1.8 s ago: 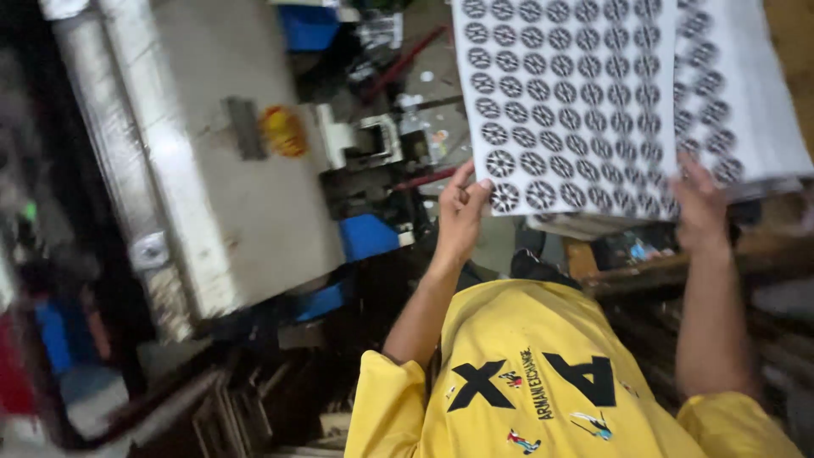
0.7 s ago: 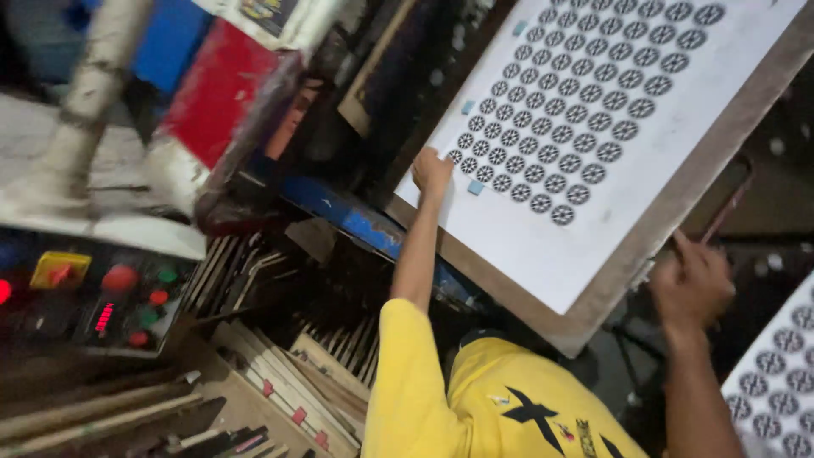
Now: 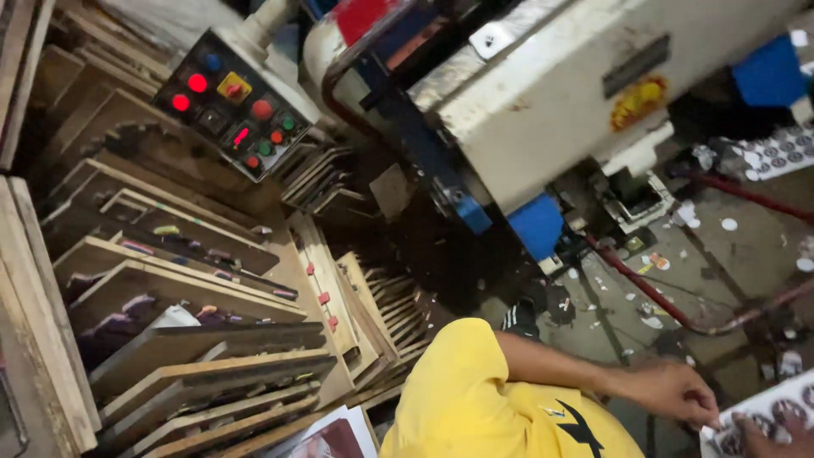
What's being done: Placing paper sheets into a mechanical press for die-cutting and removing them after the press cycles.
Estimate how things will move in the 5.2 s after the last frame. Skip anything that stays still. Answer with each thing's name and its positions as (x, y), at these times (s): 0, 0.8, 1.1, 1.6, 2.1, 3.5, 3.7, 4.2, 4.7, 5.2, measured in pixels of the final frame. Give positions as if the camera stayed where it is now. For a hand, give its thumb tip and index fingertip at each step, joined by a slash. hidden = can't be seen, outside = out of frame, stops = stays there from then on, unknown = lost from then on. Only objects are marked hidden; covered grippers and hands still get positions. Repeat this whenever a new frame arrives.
wheel-printed paper sheet: (769, 426) outside outside (712, 116) (653, 67) (653, 67) hidden hidden hidden hidden
wheel-printed paper sheet: hidden outside outside outside outside (790, 255) (776, 150) (676, 125) hidden hidden
left hand: (711, 418)/(711, 419) outside (687, 245)/(684, 253) (574, 149)/(566, 155) (575, 188)/(580, 194) (660, 235)/(659, 240) (606, 172)/(600, 184) (545, 140)/(535, 143) (659, 300)/(659, 305) (730, 406)/(724, 419)
right hand: (738, 416)/(789, 419) outside outside (702, 242)/(732, 226) (737, 397)/outside outside (776, 284)/(799, 270) (686, 235)/(706, 221) (724, 407)/(802, 414) (759, 429)/(812, 427)

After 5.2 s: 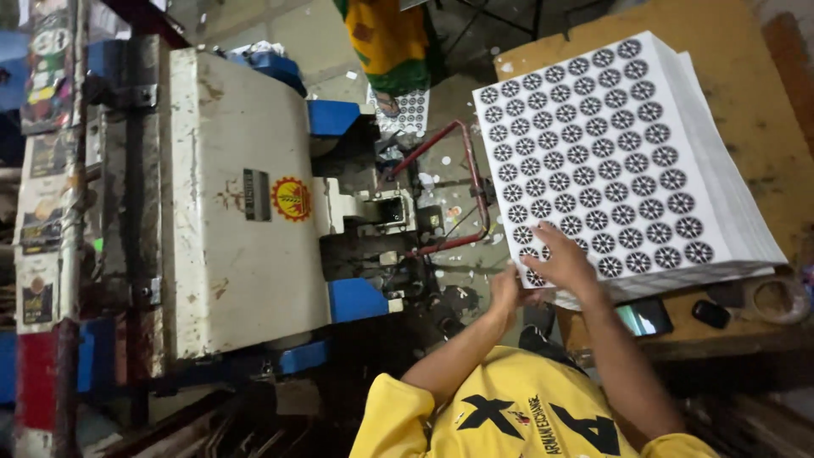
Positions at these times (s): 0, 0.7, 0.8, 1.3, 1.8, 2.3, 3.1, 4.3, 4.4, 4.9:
wheel-printed paper sheet: (598, 163) (399, 173) (347, 175) (284, 203) (223, 219) hidden hidden hidden hidden hidden
wheel-printed paper sheet: hidden (589, 172) (589, 172) (589, 172) (589, 172) (589, 172) (491, 185) (235, 219) hidden hidden
left hand: (518, 263)/(529, 269) (386, 260)/(395, 258) (344, 265)/(355, 263) (299, 255)/(300, 260) (287, 293)/(294, 288) (507, 296)/(514, 295) (435, 262)/(442, 256) (294, 294)/(299, 288) (349, 290)/(355, 285) (493, 275)/(502, 278)
right hand: (530, 260)/(537, 228) (546, 231)/(537, 211) (501, 215)/(496, 193) (385, 228)/(385, 212) (492, 240)/(493, 221) (514, 269)/(514, 241) (578, 243)/(577, 220) (491, 256)/(501, 226) (499, 269)/(515, 233) (506, 266)/(514, 241)

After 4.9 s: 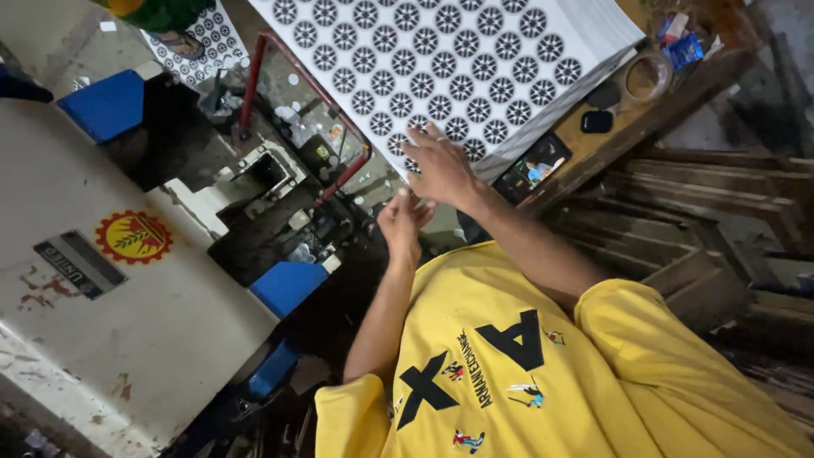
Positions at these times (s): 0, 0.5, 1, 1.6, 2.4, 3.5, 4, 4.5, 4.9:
wheel-printed paper sheet: (426, 57) (382, 100) (198, 196) (166, 229) hidden hidden hidden hidden hidden
wheel-printed paper sheet: hidden (422, 61) (422, 61) (422, 61) (422, 61) (214, 146) (204, 187) hidden hidden
left hand: (407, 193)/(417, 189) (342, 202)/(341, 183) (225, 288)/(238, 285) (203, 317)/(200, 320) (389, 263)/(393, 263) (214, 277)/(225, 275) (207, 303)/(208, 309) (294, 293)/(299, 281) (406, 211)/(411, 206)
right hand: (415, 176)/(409, 145) (527, 107)/(539, 69) (310, 170)/(296, 150) (287, 214)/(271, 208) (413, 179)/(406, 153) (298, 162)/(286, 142) (266, 215)/(250, 204) (408, 192)/(403, 147) (415, 169)/(420, 174)

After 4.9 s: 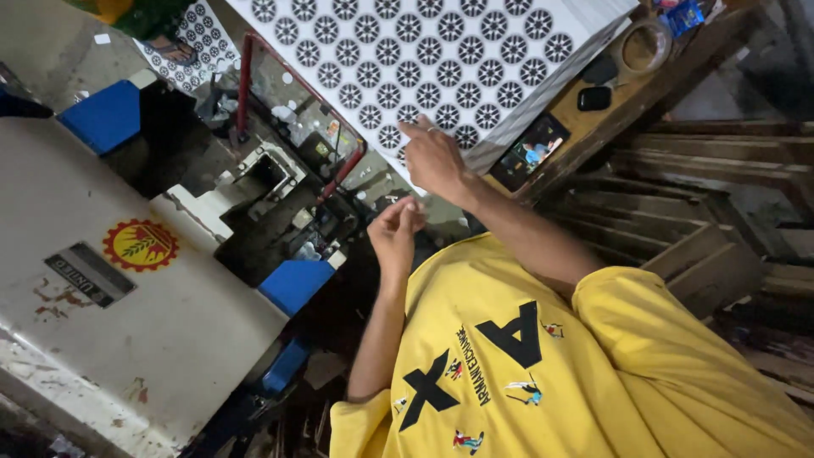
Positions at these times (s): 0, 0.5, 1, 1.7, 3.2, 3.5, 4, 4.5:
wheel-printed paper sheet: (413, 51) (388, 71) (227, 166) (163, 244) hidden hidden hidden hidden
wheel-printed paper sheet: hidden (281, 185) (281, 185) (281, 185) (269, 180) (168, 230) (181, 219) hidden
left hand: (407, 205)/(412, 200) (357, 187)/(359, 172) (232, 288)/(244, 280) (192, 331)/(192, 328) (286, 258)/(291, 246) (222, 285)/(236, 280) (221, 298)/(224, 302) (288, 297)/(289, 287)
right hand: (414, 162)/(419, 167) (524, 75)/(538, 34) (327, 153)/(312, 131) (291, 215)/(274, 208) (439, 134)/(423, 105) (304, 162)/(289, 142) (272, 226)/(254, 212) (407, 183)/(406, 147)

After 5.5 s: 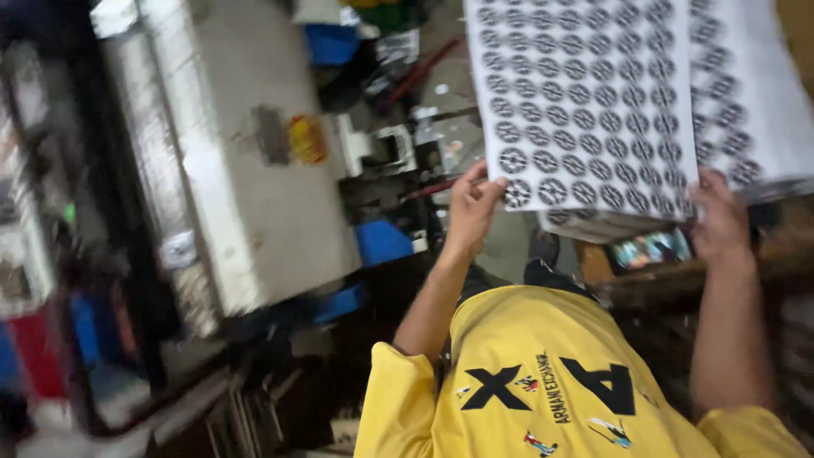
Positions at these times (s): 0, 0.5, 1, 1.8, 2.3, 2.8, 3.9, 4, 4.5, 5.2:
wheel-printed paper sheet: (585, 89) (404, 91) (361, 131) hidden hidden (245, 188) hidden hidden hidden hidden
wheel-printed paper sheet: (738, 95) (738, 95) (738, 95) (738, 95) (632, 103) (350, 149) hidden hidden hidden (219, 190)
wheel-printed paper sheet: hidden hidden hidden hidden (618, 122) (618, 122) (618, 122) (618, 122) (624, 105) (386, 139)
left hand: (503, 181)/(502, 161) (322, 208)/(331, 213) (299, 224)/(297, 232) (530, 226)/(536, 226) (543, 183)/(546, 170) (348, 221)/(359, 220) (366, 242)/(376, 235) (436, 236)/(445, 231) (537, 200)/(545, 205) (367, 214)/(378, 218)
right hand: (684, 187)/(689, 160) (451, 158)/(447, 132) (406, 178)/(398, 162) (540, 212)/(551, 176) (713, 180)/(747, 155) (510, 156)/(500, 131) (524, 192)/(543, 154) (526, 205)/(544, 164) (563, 194)/(576, 158) (529, 152)/(519, 125)

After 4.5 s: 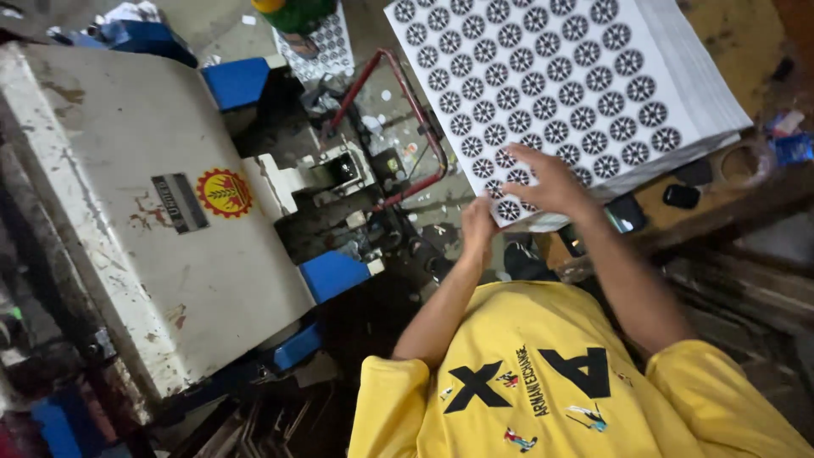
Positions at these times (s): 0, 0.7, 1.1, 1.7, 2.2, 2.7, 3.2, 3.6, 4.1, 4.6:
wheel-printed paper sheet: (541, 89) (295, 183) (214, 197) (134, 246) (134, 246) (134, 246) (134, 246) hidden hidden hidden
wheel-printed paper sheet: hidden (536, 81) (536, 81) (536, 81) (536, 81) (545, 64) (333, 116) (259, 135) (213, 184) hidden
left hand: (488, 194)/(499, 197) (308, 253)/(322, 253) (254, 243)/(257, 244) (242, 295)/(247, 289) (480, 220)/(483, 213) (507, 175)/(508, 166) (321, 242)/(328, 237) (261, 233)/(264, 237) (229, 276)/(224, 278) (446, 248)/(449, 240)
right hand: (507, 187)/(513, 147) (459, 154)/(445, 128) (334, 189)/(327, 161) (444, 184)/(439, 148) (491, 194)/(495, 151) (641, 145)/(671, 112) (482, 153)/(465, 130) (337, 187)/(328, 162) (351, 200)/(340, 180) (477, 208)/(476, 167)

